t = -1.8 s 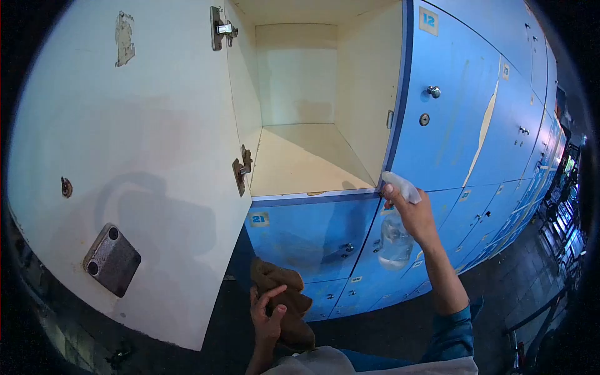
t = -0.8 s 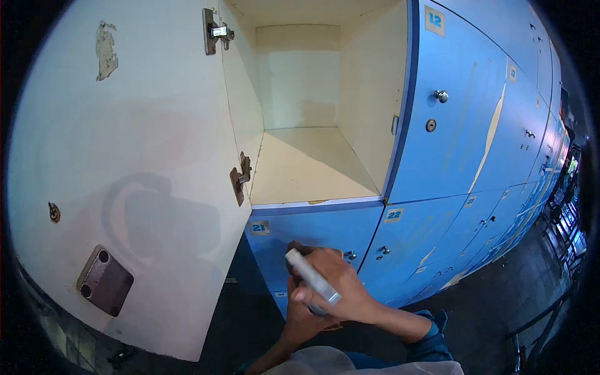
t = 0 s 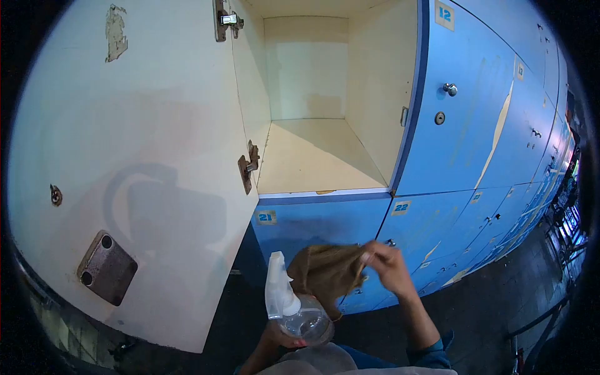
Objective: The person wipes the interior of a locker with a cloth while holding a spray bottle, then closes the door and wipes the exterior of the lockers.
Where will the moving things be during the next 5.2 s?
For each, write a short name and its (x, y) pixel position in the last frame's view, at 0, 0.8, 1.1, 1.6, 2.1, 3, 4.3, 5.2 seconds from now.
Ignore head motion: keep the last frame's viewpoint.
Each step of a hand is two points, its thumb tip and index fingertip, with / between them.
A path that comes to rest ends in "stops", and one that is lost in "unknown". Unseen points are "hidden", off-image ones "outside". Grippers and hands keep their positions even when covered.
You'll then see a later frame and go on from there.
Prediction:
clear spray bottle with white trigger: (296, 312) (286, 307) (286, 301) (291, 296) (295, 275) (298, 245) (300, 229) (301, 229)
brown cloth: (325, 271) (351, 190) (326, 192) (312, 192) (347, 185) (311, 187) (303, 169) (307, 160)
left hand: (305, 338)/(293, 280) (296, 332)/(280, 269) (280, 296)/(272, 257) (301, 322)/(282, 258) (306, 303)/(287, 248) (307, 271)/(289, 228) (319, 255)/(295, 212) (320, 257)/(297, 214)
right hand: (360, 257)/(360, 260) (315, 166)/(324, 144) (281, 175)/(288, 149) (276, 169)/(283, 151) (331, 150)/(342, 139) (278, 159)/(284, 142) (276, 146)/(283, 132) (281, 141)/(285, 130)

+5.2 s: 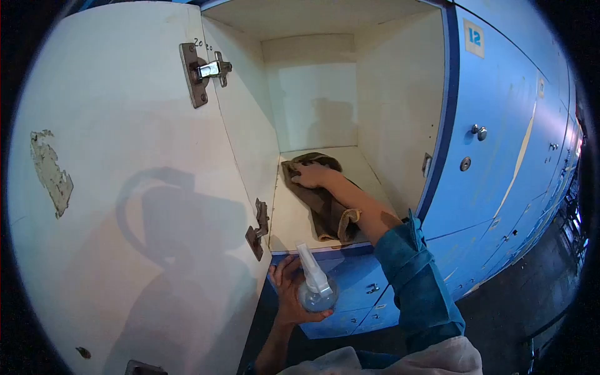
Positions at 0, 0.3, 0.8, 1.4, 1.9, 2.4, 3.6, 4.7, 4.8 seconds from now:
brown cloth: (321, 198) (311, 194) (306, 182) (332, 177) (337, 180) (343, 196) (344, 183) (332, 208) (335, 215)
left hand: (336, 313)/(312, 270) (334, 311)/(312, 271) (329, 308)/(306, 268) (330, 307)/(306, 269) (334, 309)/(308, 270) (335, 309)/(310, 269) (327, 313)/(307, 274) (321, 316)/(310, 276) (322, 315)/(310, 275)
right hand: (291, 181)/(295, 165) (280, 177)/(286, 163) (284, 165)/(290, 153) (321, 159)/(330, 148) (329, 158)/(340, 146) (334, 170)/(345, 156) (325, 163)/(340, 145) (282, 191)/(285, 179) (282, 198)/(284, 186)

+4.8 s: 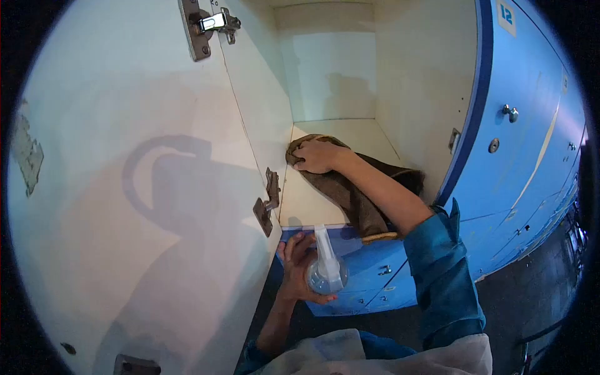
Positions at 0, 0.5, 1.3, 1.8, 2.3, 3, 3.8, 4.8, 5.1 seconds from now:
brown cloth: (351, 189) (371, 225) (370, 211) (348, 207) (326, 161) (347, 154) (378, 238) (342, 193) (322, 192)
right hand: (295, 169)/(297, 157) (301, 212)/(290, 199) (344, 152)/(325, 140) (296, 165)/(297, 151) (305, 132)/(307, 123) (355, 123)/(362, 116) (396, 196)/(403, 190) (320, 166)/(327, 158) (296, 162)/(293, 154)

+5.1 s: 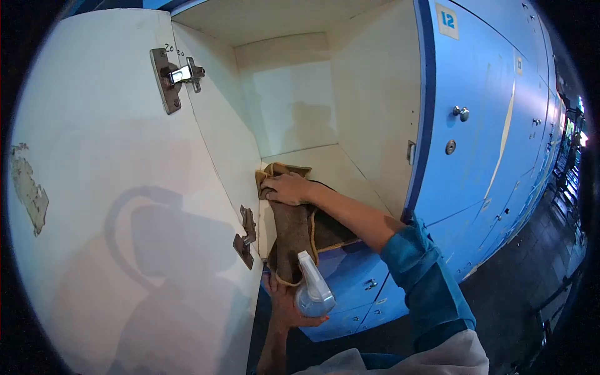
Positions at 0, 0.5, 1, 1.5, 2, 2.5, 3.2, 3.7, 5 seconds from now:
brown cloth: (296, 222) (284, 191) (306, 179) (313, 179) (317, 194) (348, 246) (359, 212) (337, 208) (311, 189)
right hand: (267, 197)/(264, 189) (268, 170)/(270, 162) (303, 156)/(304, 150) (322, 150)/(326, 148) (330, 167)/(332, 167) (362, 213)/(367, 211) (333, 146)/(333, 140) (292, 178)/(299, 168) (295, 155)/(299, 151)

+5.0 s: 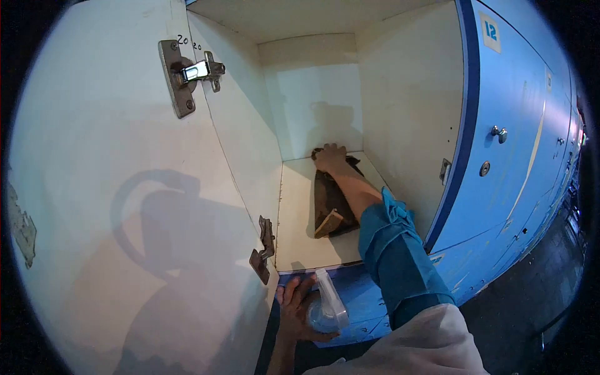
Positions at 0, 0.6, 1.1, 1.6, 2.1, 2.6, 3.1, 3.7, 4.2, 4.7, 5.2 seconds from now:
brown cloth: (333, 196) (347, 194) (351, 201) (369, 230) (404, 272) (378, 231) (370, 237) (353, 276) (375, 261) (353, 277) (383, 283)
right hand: (319, 160)/(322, 156) (346, 157)/(350, 154) (355, 163)/(357, 161) (365, 180)/(367, 179) (385, 230)/(390, 231) (349, 138)/(339, 125) (342, 191)/(347, 189) (305, 245)/(287, 236) (365, 214)/(362, 209) (298, 249)/(281, 243) (389, 241)/(375, 233)

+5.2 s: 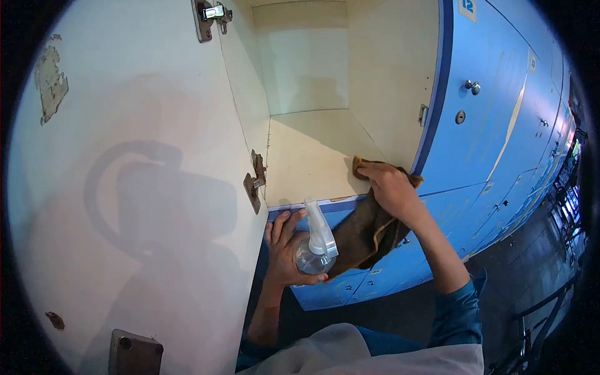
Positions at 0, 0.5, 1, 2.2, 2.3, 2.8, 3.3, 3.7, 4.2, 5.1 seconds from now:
clear spray bottle with white trigger: (317, 249) (319, 248) (315, 252) (287, 332) (286, 330) (292, 334) (310, 327) (327, 330) (312, 340) (299, 324)
brown cloth: (368, 222) (347, 213) (342, 222) (409, 258) (390, 249) (320, 225) (325, 198) (342, 210) (381, 243) (328, 206)
left hand: (328, 277)/(309, 233) (330, 271)/(311, 237) (326, 278)/(307, 238) (297, 355)/(272, 308) (296, 354)/(267, 313) (301, 347)/(275, 308) (322, 345)/(296, 297) (339, 350)/(316, 301) (324, 359)/(292, 305) (315, 342)/(282, 294)
right hand: (372, 180)/(359, 172) (313, 174)/(301, 167) (290, 199)/(269, 191) (409, 200)/(397, 183) (382, 185)/(363, 166) (288, 179)/(279, 173) (339, 142)/(337, 139) (356, 158)/(357, 157) (388, 190)/(382, 183) (278, 162)/(278, 161)

